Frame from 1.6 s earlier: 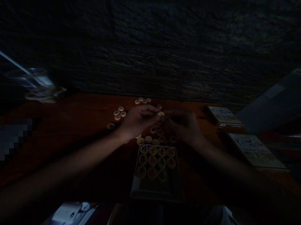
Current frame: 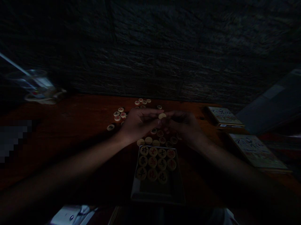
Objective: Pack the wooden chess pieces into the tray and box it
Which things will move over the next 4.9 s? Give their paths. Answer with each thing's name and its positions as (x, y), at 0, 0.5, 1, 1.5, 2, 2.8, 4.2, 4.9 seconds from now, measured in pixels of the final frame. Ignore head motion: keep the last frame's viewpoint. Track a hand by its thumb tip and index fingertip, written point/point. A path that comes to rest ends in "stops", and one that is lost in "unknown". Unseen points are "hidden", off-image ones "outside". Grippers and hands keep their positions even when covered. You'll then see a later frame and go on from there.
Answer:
left hand: (165, 121)/(165, 112) (166, 124)/(166, 115) (164, 120)/(167, 115) (163, 120)/(166, 113) (165, 124)/(166, 114) (165, 118)/(168, 113) (164, 116)/(163, 116) (158, 113)/(161, 116)

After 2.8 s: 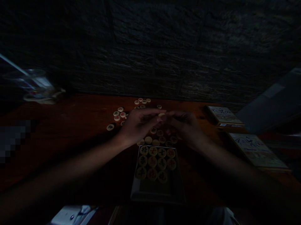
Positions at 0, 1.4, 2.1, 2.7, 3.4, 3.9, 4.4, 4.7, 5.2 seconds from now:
left hand: (165, 118)/(168, 112) (164, 116)/(163, 116) (158, 113)/(160, 116) (163, 121)/(165, 122) (163, 122)/(165, 122) (143, 97)/(148, 99) (124, 58)/(133, 66) (127, 63)/(133, 70) (147, 112)/(150, 114)
right hand: (162, 119)/(160, 118) (161, 122)/(161, 112) (163, 124)/(162, 117) (179, 181)/(165, 172) (175, 178)/(160, 177) (189, 129)/(185, 132) (172, 101)/(170, 106) (175, 105)/(172, 108) (168, 109)/(166, 112)

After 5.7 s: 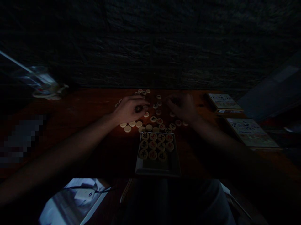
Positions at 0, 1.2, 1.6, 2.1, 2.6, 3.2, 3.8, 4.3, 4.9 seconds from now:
left hand: (147, 109)/(151, 106) (141, 109)/(148, 110) (143, 111)/(150, 110) (145, 108)/(151, 103) (145, 110)/(152, 107) (135, 97)/(140, 96) (143, 102)/(148, 102) (156, 106)/(156, 103) (157, 111)/(157, 106)

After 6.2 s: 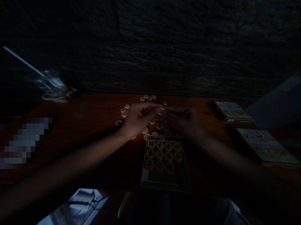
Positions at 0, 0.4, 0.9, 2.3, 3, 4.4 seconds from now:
left hand: (162, 109)/(164, 107) (166, 120)/(168, 111) (164, 111)/(165, 107) (165, 112)/(164, 109) (162, 108)/(165, 114) (164, 109)/(166, 117)
right hand: (160, 112)/(157, 111) (159, 114)/(161, 116) (161, 112)/(158, 113) (159, 117)/(160, 110) (162, 117)/(160, 107) (162, 118)/(159, 107)

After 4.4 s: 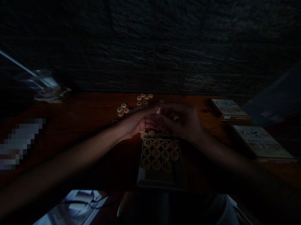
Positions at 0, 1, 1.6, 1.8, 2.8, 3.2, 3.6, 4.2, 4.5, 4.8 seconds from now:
left hand: (160, 108)/(162, 115) (160, 107)/(162, 117) (161, 109)/(162, 116) (160, 111)/(161, 115) (161, 111)/(161, 116) (161, 109)/(162, 116) (161, 111)/(165, 116) (162, 113)/(162, 107) (163, 117)/(163, 108) (161, 112)/(163, 104)
right hand: (158, 117)/(154, 106) (158, 117)/(154, 107) (158, 118)/(154, 107) (157, 117)/(154, 107) (158, 118)/(154, 106) (158, 118)/(154, 106) (157, 118)/(157, 110) (158, 112)/(159, 110) (157, 110)/(159, 114) (157, 111)/(157, 112)

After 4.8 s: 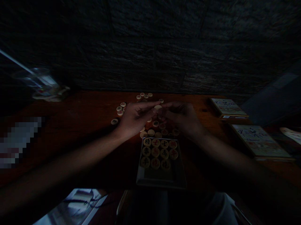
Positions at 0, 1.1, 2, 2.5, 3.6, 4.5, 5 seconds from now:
left hand: (161, 111)/(163, 103) (159, 111)/(162, 105) (164, 118)/(162, 108) (161, 109)/(160, 106) (161, 110)/(162, 106) (163, 117)/(162, 108) (159, 111)/(160, 106)

